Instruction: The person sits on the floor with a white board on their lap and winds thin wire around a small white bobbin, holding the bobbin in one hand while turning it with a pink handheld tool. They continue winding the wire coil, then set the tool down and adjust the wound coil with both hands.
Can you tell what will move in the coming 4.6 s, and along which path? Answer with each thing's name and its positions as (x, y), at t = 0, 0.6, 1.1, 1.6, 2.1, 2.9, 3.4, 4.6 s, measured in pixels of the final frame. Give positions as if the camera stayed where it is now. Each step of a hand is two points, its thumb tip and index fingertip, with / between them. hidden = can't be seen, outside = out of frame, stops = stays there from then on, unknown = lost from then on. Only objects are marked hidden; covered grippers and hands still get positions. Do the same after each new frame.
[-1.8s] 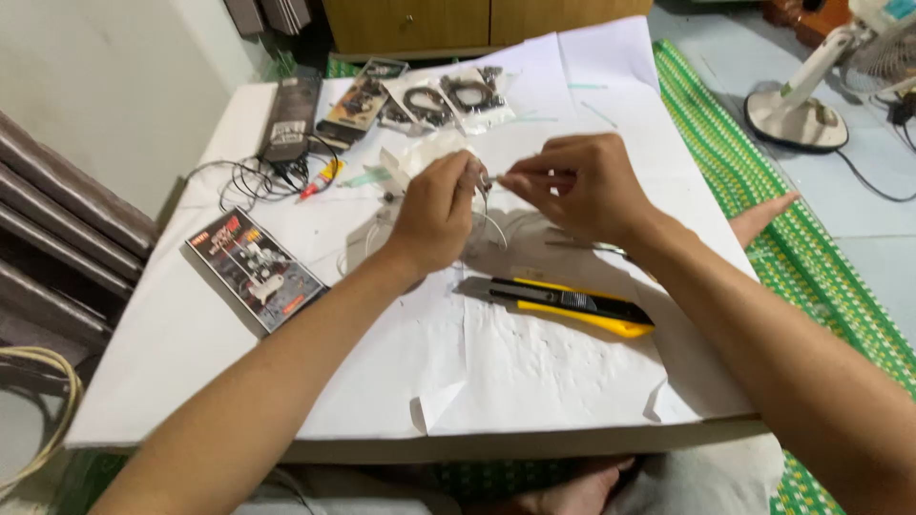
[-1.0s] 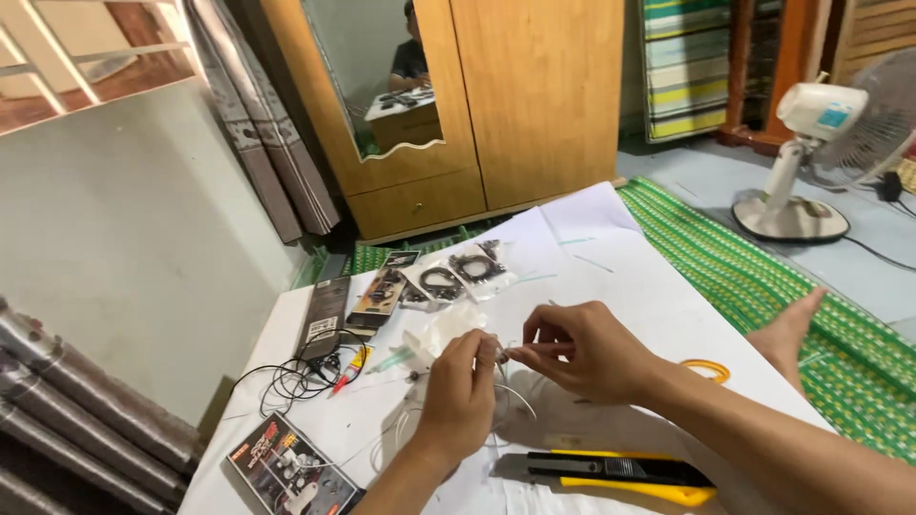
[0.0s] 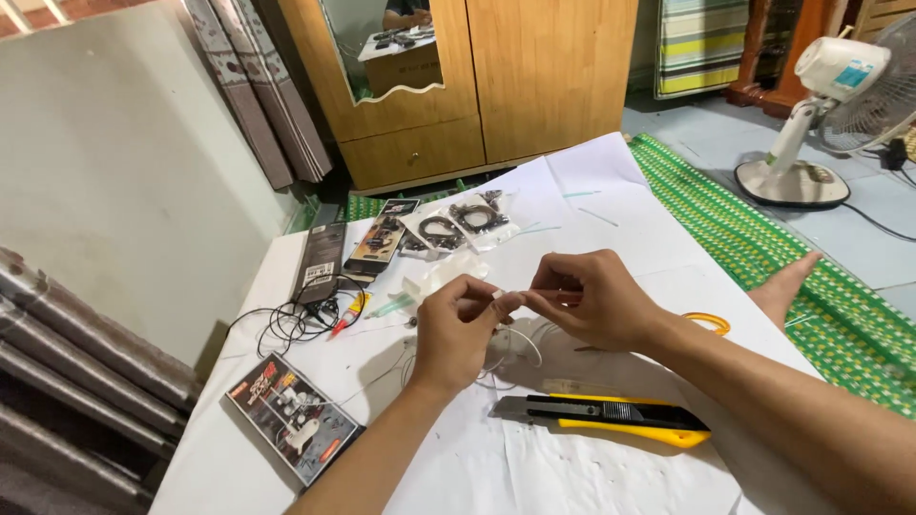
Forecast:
pink pen-shaped tool: (554, 296) (551, 289) (549, 293) (550, 294) (554, 295) (547, 300) (530, 305) (541, 299)
left hand: (527, 293)/(506, 302) (507, 286)/(510, 289) (502, 290)/(506, 293) (497, 288)/(503, 299) (496, 292)/(506, 301) (484, 286)/(498, 314) (482, 275)/(492, 336) (487, 285)/(498, 336)
right hand: (525, 295)/(539, 301) (530, 294)/(537, 294) (528, 301)/(532, 299) (530, 297)/(534, 299) (529, 301)/(535, 301) (528, 305)/(535, 302) (523, 299)/(529, 323) (525, 297)/(530, 296)

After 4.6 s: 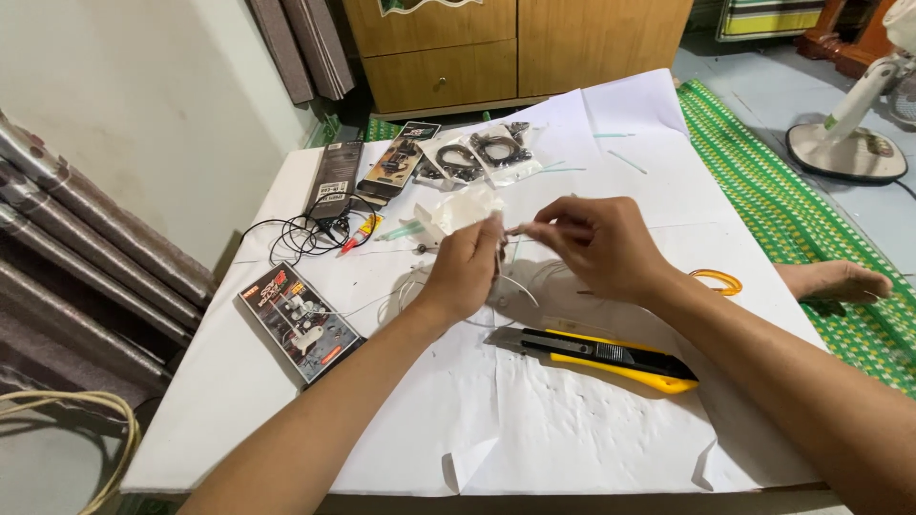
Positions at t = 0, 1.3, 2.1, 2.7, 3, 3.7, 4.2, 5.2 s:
pink pen-shaped tool: (551, 233) (528, 238) (532, 238) (545, 240) (553, 240) (550, 239) (541, 249) (544, 248)
left hand: (498, 214)/(502, 267) (485, 204)/(495, 257) (495, 211)/(506, 255) (507, 217)/(512, 236) (505, 218)/(512, 227) (505, 221)/(507, 248) (509, 225)/(505, 257) (501, 222)/(503, 255)
right hand: (535, 229)/(540, 229) (528, 244)/(510, 228) (529, 238)/(514, 232) (532, 235)/(517, 223) (533, 237)/(517, 221) (533, 241)/(524, 228) (526, 254)/(519, 252) (529, 246)/(528, 260)

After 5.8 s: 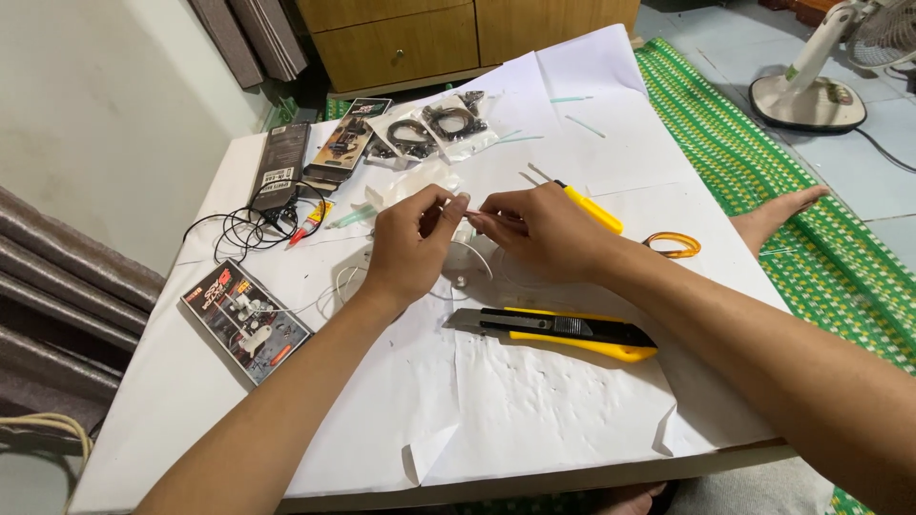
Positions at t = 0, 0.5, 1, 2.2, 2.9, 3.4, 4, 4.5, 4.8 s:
pink pen-shaped tool: (501, 220) (497, 219) (496, 219) (484, 197) (480, 194) stops
left hand: (463, 197)/(461, 224) (451, 193)/(466, 223) (437, 185)/(456, 229) (480, 224)/(467, 201) (470, 207)/(468, 196) (463, 197)/(465, 195) (467, 199)/(470, 198) (472, 206)/(467, 204) (474, 207)/(470, 206)
right hand: (487, 220)/(484, 235) (479, 220)/(483, 235) (476, 217)/(480, 233) (498, 192)/(484, 208) (494, 183)/(487, 218) (490, 182)/(489, 225) (490, 187)/(483, 222) stops

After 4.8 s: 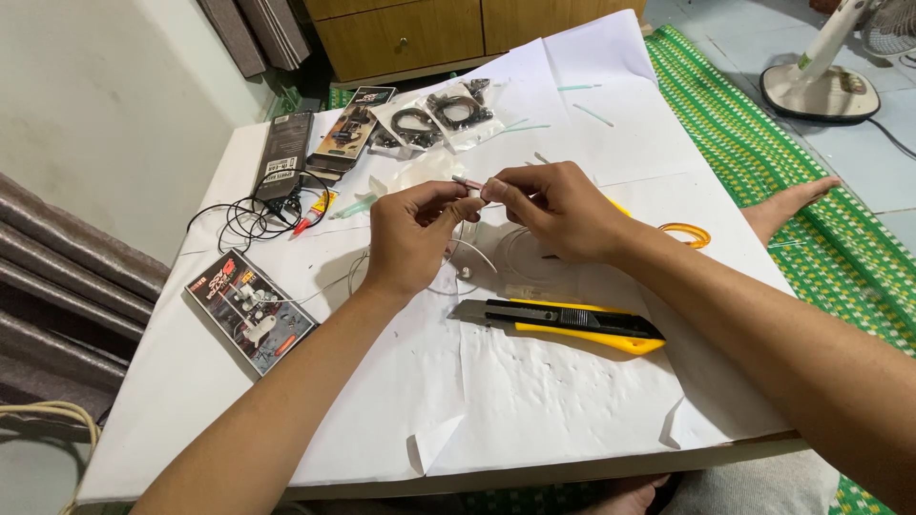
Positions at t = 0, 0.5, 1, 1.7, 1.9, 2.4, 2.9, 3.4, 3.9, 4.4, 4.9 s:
left hand: (480, 197)/(476, 196) (480, 193)/(476, 191) (469, 190)/(473, 190) (453, 181)/(465, 183) (461, 185)/(470, 184) (467, 191)/(473, 182) (476, 200)/(483, 194) (466, 190)/(477, 186) (471, 193)/(473, 185) (474, 189)/(472, 185) (482, 194)/(473, 195)
right hand: (498, 183)/(488, 214) (498, 178)/(491, 212) (497, 178)/(495, 218) (495, 178)/(503, 221) (497, 174)/(493, 205) (494, 186)/(483, 197) (494, 182)/(484, 195) (494, 183)/(487, 197) (494, 187)/(485, 200) (492, 182)/(487, 204) (498, 181)/(500, 227)

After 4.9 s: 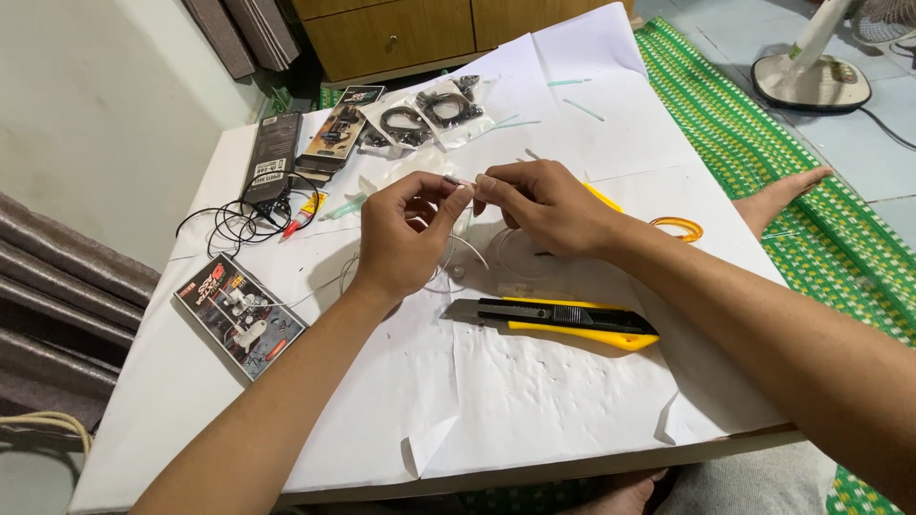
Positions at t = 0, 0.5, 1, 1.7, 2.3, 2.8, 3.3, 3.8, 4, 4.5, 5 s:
pink pen-shaped tool: (469, 185) (469, 185) (470, 187) (470, 180) (466, 190) (468, 202) (467, 201) (495, 207) stops
left hand: (469, 193)/(461, 194) (459, 188)/(461, 196) (462, 190)/(458, 193) (446, 182)/(446, 192) (417, 171)/(448, 190) (434, 179)/(453, 214) (415, 170)/(442, 194) (443, 177)/(457, 196) (439, 176)/(457, 196) (440, 176)/(453, 194) (451, 182)/(461, 192)
right hand: (485, 179)/(489, 226) (482, 178)/(497, 224) (487, 181)/(490, 224) (485, 178)/(484, 214) (481, 188)/(481, 217) (477, 202)/(478, 220) (474, 201)/(473, 220) (473, 220)/(469, 206) stops

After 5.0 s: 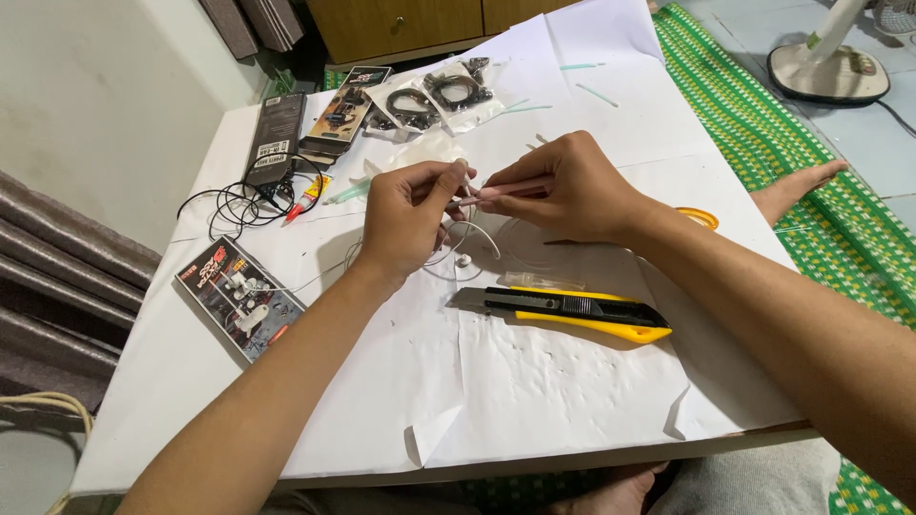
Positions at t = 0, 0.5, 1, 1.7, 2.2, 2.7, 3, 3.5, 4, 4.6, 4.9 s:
right hand: (490, 204)/(482, 185) (487, 204)/(485, 186) (487, 204)/(483, 188) (483, 202)/(485, 193) (487, 203)/(489, 198) (489, 201)/(491, 197) (491, 209)/(491, 203) (491, 207)/(488, 200) (489, 204)/(489, 198) (485, 194)/(486, 188) (486, 197)/(488, 196)

